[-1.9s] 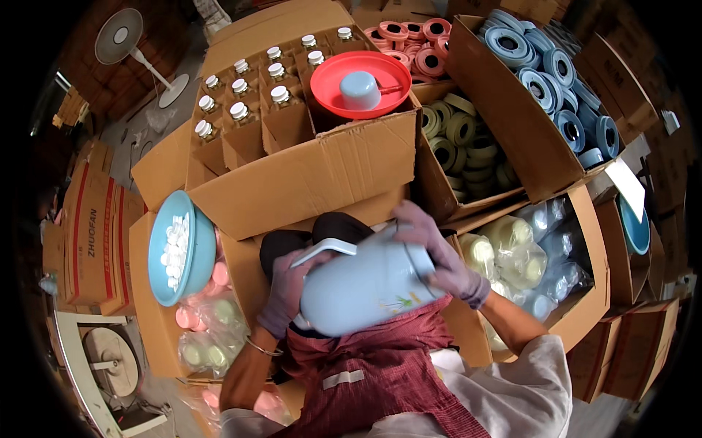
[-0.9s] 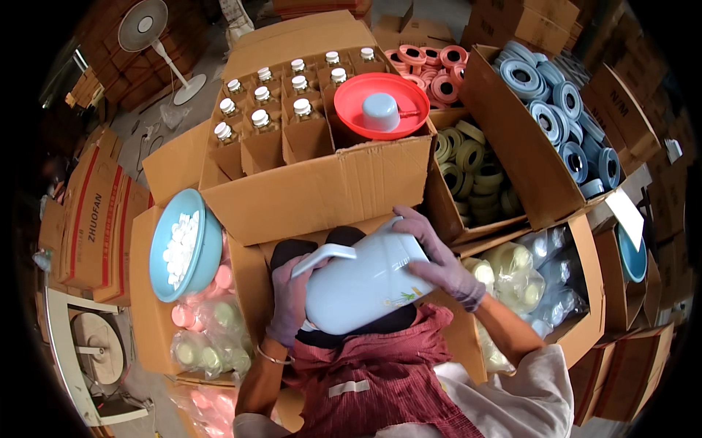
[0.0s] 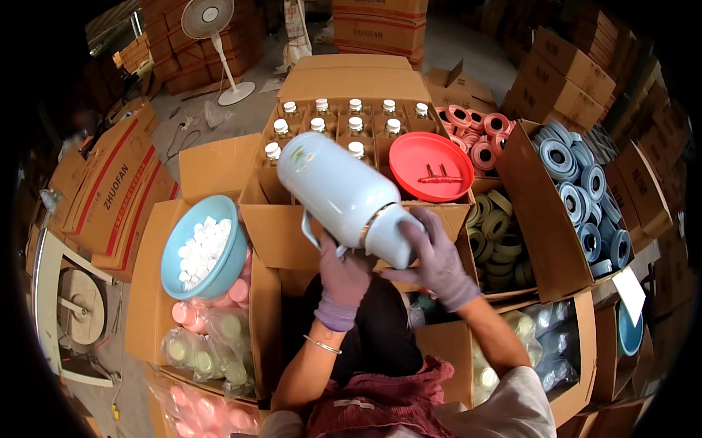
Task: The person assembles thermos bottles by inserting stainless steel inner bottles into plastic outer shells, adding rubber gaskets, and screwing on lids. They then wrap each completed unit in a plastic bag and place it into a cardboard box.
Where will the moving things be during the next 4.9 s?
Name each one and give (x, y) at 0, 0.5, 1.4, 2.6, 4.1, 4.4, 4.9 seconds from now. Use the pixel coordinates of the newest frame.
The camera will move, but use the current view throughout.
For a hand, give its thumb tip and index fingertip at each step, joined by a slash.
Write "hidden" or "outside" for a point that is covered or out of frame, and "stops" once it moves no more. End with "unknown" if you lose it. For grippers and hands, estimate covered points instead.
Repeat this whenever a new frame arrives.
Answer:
light blue thermos body: (337, 191) (338, 197) (317, 311) (309, 309) (368, 357) stops
light blue cup lid: (394, 235) (393, 258) hidden hidden (373, 300) stops
red two-pronged wrench: (440, 177) (440, 177) (417, 187) (447, 178) (455, 183) stops
clear plastic bag: hidden hidden hidden hidden (548, 341) (533, 349) (485, 251)
left hand: (319, 228)/(344, 213) (324, 240)/(345, 222) (290, 304)/(292, 291) (266, 265)/(270, 259) (288, 241)/(290, 222) (306, 255)/(312, 241) (402, 260)/(402, 227)
right hand: (393, 271)/(407, 222) (393, 270)/(406, 235) (404, 190)/(400, 188) (439, 186)/(445, 178) (554, 324)/(557, 317) (532, 329)/(531, 333) (504, 187)/(477, 169)

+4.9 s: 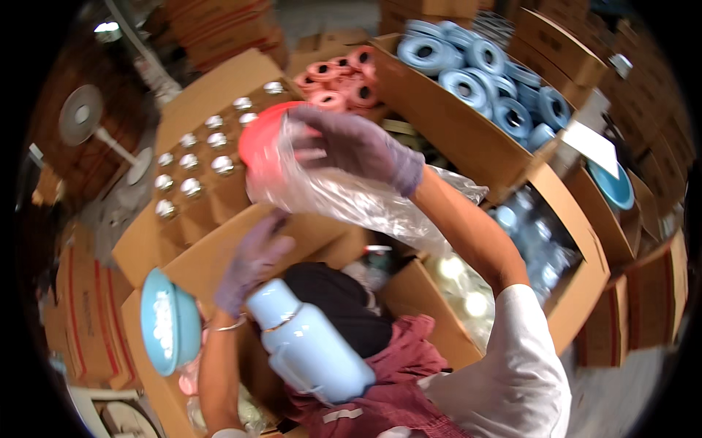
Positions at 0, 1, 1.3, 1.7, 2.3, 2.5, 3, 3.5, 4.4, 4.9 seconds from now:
light blue thermos body: (318, 354) (318, 354) (318, 354) (314, 351) (321, 347) (330, 353) (556, 224) (520, 247) hidden hidden
light blue cup lid: (273, 303) (273, 303) (273, 303) (273, 303) (263, 308) (273, 305) (582, 197) (527, 235) hidden hidden
clear plastic bag: (351, 197) (271, 224) (275, 291) (285, 290) (300, 337) (321, 342) (560, 219) (523, 243) hidden hidden
light blue cup lid: hidden hidden hidden hidden hidden hidden hidden hidden (349, 161) (276, 140)
light blue thermos body: hidden hidden hidden hidden hidden hidden hidden hidden (501, 230) (528, 221)
left hand: (280, 250)/(273, 215) (227, 243)/(231, 237) (255, 338)/(257, 324) (273, 368)/(278, 359) (362, 409)/(380, 398) (418, 407)/(430, 399) (388, 343)/(399, 338) (352, 322)/(368, 324) (355, 188)/(353, 182) (346, 203)/(344, 182)
right hand: (326, 119)/(292, 119) (300, 219)/(287, 197) (323, 268)/(321, 257) (320, 287)/(317, 282) (393, 352)/(376, 329) (344, 336)/(341, 302) (548, 238)/(549, 236) (516, 267)/(517, 269) (505, 223)/(505, 223) (547, 235)/(552, 232)

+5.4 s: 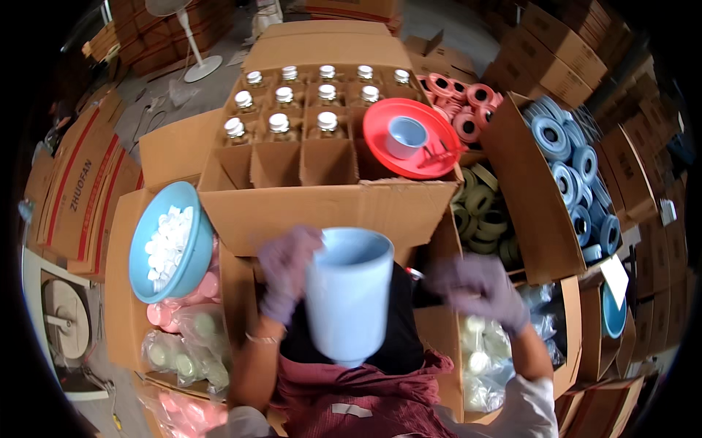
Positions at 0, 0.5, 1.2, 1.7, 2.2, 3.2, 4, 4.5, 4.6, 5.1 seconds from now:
light blue thermos body: (349, 296) (345, 334) (345, 334) (308, 340) (332, 261) (366, 301) (346, 338) (359, 357) stops
silver inner bottle: (327, 126) (330, 113) (315, 265) (345, 329) (378, 231) hidden hidden (360, 334) stops
round blue thermos base: hidden hidden hidden hidden hidden hidden (574, 203) (523, 155) (447, 194) (363, 221)
left hand: (309, 240)/(318, 246) (302, 240)/(318, 236) (296, 240)/(296, 209) (294, 363)/(280, 335) (318, 282)/(307, 260) (331, 280)/(345, 251) (332, 314)/(338, 292) (386, 288)/(386, 247) (428, 281)/(443, 231) (355, 244)/(348, 216)
right hand: (442, 304)/(431, 285) (321, 128)/(329, 107) (393, 334)/(398, 291) (359, 377)/(340, 313) (373, 283)/(406, 203) (395, 358)/(390, 337) (566, 187)/(575, 185) (532, 167)/(543, 145) (488, 207)/(477, 190) (381, 258)/(393, 201)

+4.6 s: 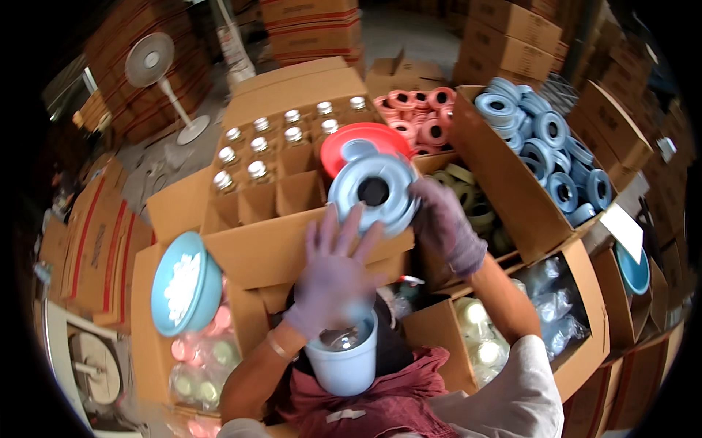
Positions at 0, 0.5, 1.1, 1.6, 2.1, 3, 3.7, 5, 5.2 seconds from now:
light blue thermos body: (343, 353) (343, 353) (343, 353) (343, 353) (335, 357) (362, 338) (367, 337) (350, 319) (348, 333)
round blue thermos base: (374, 194) (308, 232) (332, 288) (321, 314) (331, 322) (426, 339) (429, 331) (399, 298) (387, 297)
left hand: (380, 273)/(376, 225) (300, 249)/(296, 230) (318, 332)/(322, 286) (305, 355)/(321, 317) (347, 362)/(334, 324) (343, 348)/(351, 335) (333, 332)/(342, 312) (303, 317)/(306, 304) (310, 327)/(314, 319)
right hand: (413, 194)/(403, 183) (331, 259)/(332, 211) (359, 279)/(348, 279) (346, 294)/(330, 287) (341, 304)/(325, 301) (429, 296)/(406, 297) (421, 281)/(399, 292) (397, 306)/(390, 264) (398, 340)/(368, 275)

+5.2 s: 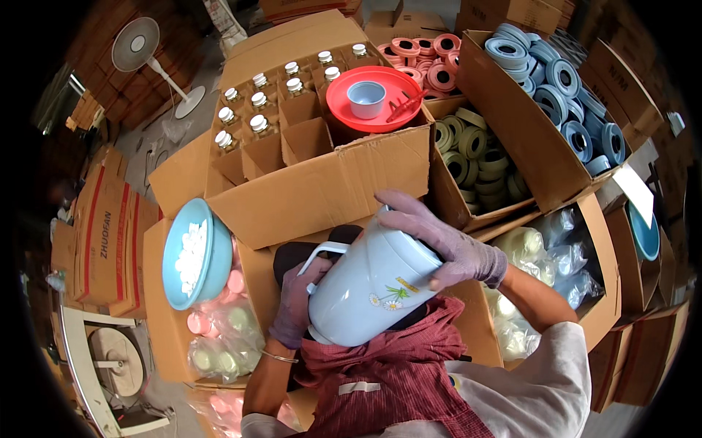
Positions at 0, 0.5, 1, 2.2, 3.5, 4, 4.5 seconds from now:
red two-pronged wrench: (406, 105) (406, 105) (406, 105) (373, 113) (390, 112) (398, 111) (398, 111)
light blue cup lid: (366, 99) (373, 95) (359, 162) hidden (326, 232) (356, 240) (339, 248)
light blue thermos body: (370, 283) (270, 174) (298, 139) (310, 263) (354, 310) (367, 314) (362, 307)
round blue thermos base: (411, 241) (232, 108) (236, 122) (328, 227) hidden hidden hidden
clear plastic bag: hidden hidden hidden hidden hidden (575, 264) (563, 232)
left hand: (329, 278)/(332, 269) (296, 225)/(264, 203) (296, 185)/(318, 160) (269, 258)/(277, 250) (346, 293)/(340, 267) (352, 297)/(352, 259) (262, 289)/(248, 263)
right hand: (425, 287)/(391, 214) (373, 108)/(380, 95) (355, 188)/(346, 173) (367, 124)/(370, 123) (385, 130)/(390, 118) (578, 241)/(579, 243) (560, 236)/(564, 239)

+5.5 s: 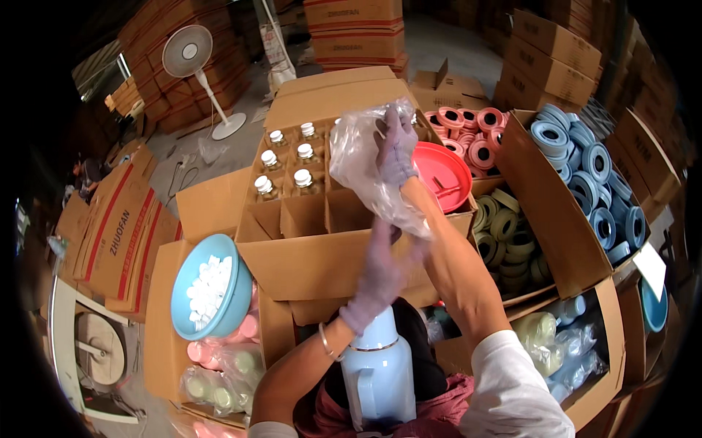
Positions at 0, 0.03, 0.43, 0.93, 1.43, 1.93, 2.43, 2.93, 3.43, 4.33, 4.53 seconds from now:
light blue cup lid: (375, 328) (375, 328) (375, 328) (375, 328) (370, 331) (622, 307) (618, 291) (591, 311) (563, 321) hidden hidden
light blue thermos body: (380, 381) (380, 381) (380, 381) (376, 386) (396, 386) (566, 351) (585, 308) (563, 316) (550, 322) hidden hidden
clear plastic bag: (371, 164) (370, 166) (362, 260) (374, 352) (391, 375) (572, 343) (592, 304) (572, 317) (556, 323) hidden hidden
cardboard box of bagged thermoses: (543, 350) (543, 350) (543, 350) (543, 350) (543, 350) (543, 350) (533, 365) (537, 363) (532, 375) (555, 399) (541, 422)
left hand: (419, 254)/(394, 210) (412, 235)/(391, 206) (318, 277)/(314, 266) (351, 428)/(359, 428) (402, 437)/(410, 429) (460, 409)/(475, 389) (480, 341)/(474, 318) (480, 341)/(477, 320) (484, 343)/(480, 320) outside (493, 417)/(485, 413)
right hand: (390, 108)/(388, 110) (385, 111)/(384, 112) (398, 265)/(398, 242) (405, 355)/(409, 345) (406, 394)/(416, 343) (597, 365)/(596, 357) (586, 320)/(590, 319) (564, 333)/(566, 333) (541, 344)/(543, 346) outside outside

